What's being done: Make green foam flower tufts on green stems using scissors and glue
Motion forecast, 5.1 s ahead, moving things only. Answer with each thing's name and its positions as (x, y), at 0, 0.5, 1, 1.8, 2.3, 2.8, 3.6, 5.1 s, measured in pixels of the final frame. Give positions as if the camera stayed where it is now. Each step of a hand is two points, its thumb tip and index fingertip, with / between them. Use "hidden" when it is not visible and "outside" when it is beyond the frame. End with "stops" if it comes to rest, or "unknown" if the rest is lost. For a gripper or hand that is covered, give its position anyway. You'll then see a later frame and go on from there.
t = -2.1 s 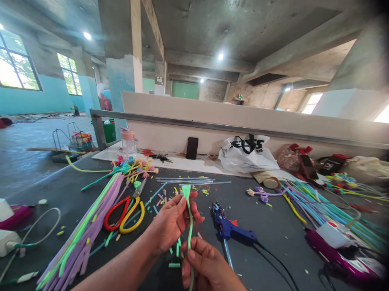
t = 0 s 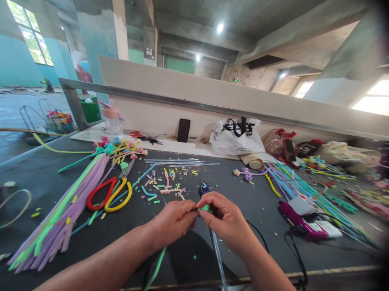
green flower tuft on green stem: (204, 209) (206, 209) (188, 189) (170, 170) (199, 209) (201, 207) (203, 203) (184, 213)
left hand: (199, 213)/(195, 227) (199, 214)/(196, 231) (191, 193)/(189, 203) (173, 175)/(173, 180) (196, 213)/(193, 221) (198, 214)/(194, 224) (200, 207)/(196, 222) (169, 212)/(170, 225)
right hand: (202, 212)/(198, 210) (202, 213)/(199, 212) (229, 186)/(226, 178) (208, 191)/(209, 187) (198, 215)/(196, 201) (197, 210)/(199, 207) (196, 207)/(199, 204) unknown

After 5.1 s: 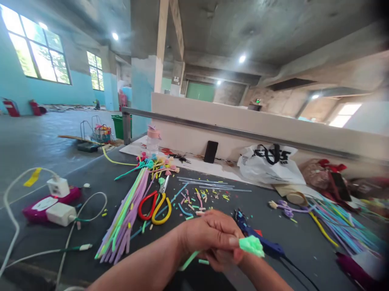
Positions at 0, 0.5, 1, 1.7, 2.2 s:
green flower tuft on green stem: (249, 246) (199, 256) (210, 228) (218, 198) (223, 206)
scissors with red and yellow handles: (158, 202) (148, 208) (181, 189) (262, 234) (240, 236)
left hand: (238, 242)/(233, 254) (187, 255)/(187, 273) (202, 231)/(200, 247) (218, 201)/(215, 210) (227, 214)/(224, 221)

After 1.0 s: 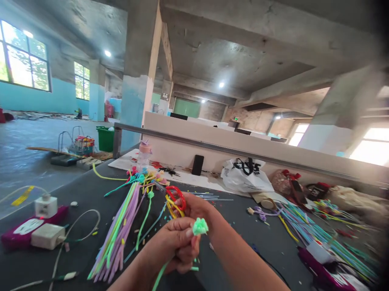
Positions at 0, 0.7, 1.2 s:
green flower tuft on green stem: (199, 227) (205, 206) (209, 212)
scissors with red and yellow handles: (174, 200) (240, 234) (224, 238)
left hand: (193, 230)/(193, 243) (205, 208)/(203, 217) (212, 218)/(210, 225)
right hand: (171, 199)/(169, 200) (233, 234)/(231, 220) (225, 252)/(222, 232)

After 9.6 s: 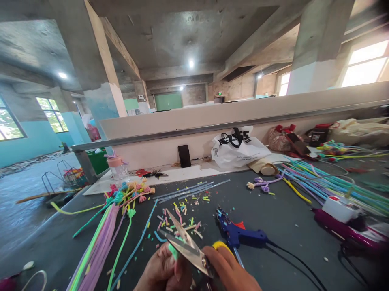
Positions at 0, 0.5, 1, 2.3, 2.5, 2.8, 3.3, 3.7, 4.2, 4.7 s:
green flower tuft on green stem: (173, 250) (175, 229) (176, 220) (217, 246) (217, 248) (218, 250) (204, 231) (205, 232) (207, 234) (211, 238)
scissors with red and yellow handles: hidden (219, 261) (245, 208) (237, 207) stops
left hand: (178, 258)/(183, 272) (173, 239)/(176, 252) (177, 225)/(182, 236) (216, 252)/(213, 262) (219, 257)/(218, 268) (219, 257)/(221, 274) (204, 238)/(208, 253) (206, 237)/(206, 255) (207, 239)/(208, 258) (209, 246)/(209, 269)

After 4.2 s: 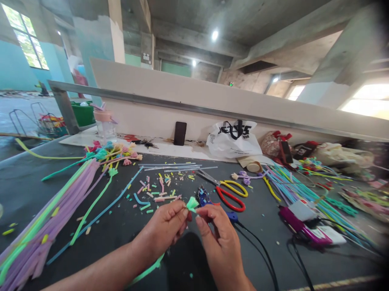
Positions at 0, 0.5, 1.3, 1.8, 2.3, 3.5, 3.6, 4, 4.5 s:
green flower tuft on green stem: (191, 205) (195, 208) (196, 211) (194, 212) (192, 211) (195, 214) stops
left hand: (191, 208)/(187, 224) (191, 215)/(186, 233) (191, 216)/(186, 235) (188, 218)/(185, 233) (185, 218)/(183, 231) (189, 220)/(190, 233) (189, 220)/(190, 232) (189, 218)/(188, 231) (189, 221)/(190, 234)
right hand: (200, 218)/(197, 216) (199, 217)/(198, 222) (202, 216)/(199, 224) (199, 216)/(198, 219) (196, 216)/(195, 223) (199, 215)/(198, 223) stops

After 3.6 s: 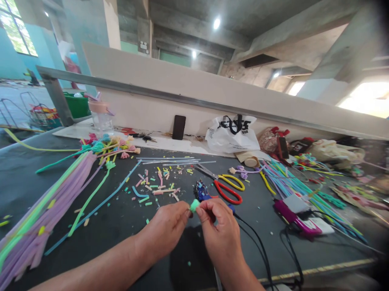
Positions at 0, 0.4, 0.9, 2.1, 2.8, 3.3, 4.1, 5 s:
green flower tuft on green stem: (194, 206) (194, 206) (195, 206) (194, 206) (189, 202) (188, 201) (192, 206) (194, 208)
left hand: (189, 212)/(190, 224) (188, 210)/(188, 223) (188, 213)/(189, 225) (188, 213)/(184, 226) (184, 209)/(181, 222) (183, 207)/(181, 219) (182, 217)/(183, 225) (186, 215)/(186, 225)
right hand: (199, 208)/(199, 215) (199, 208)/(199, 215) (199, 206)/(199, 214) (200, 208)/(199, 214) (199, 212)/(192, 201) (199, 213)/(191, 204) (198, 211)/(194, 217) (202, 210)/(198, 215)

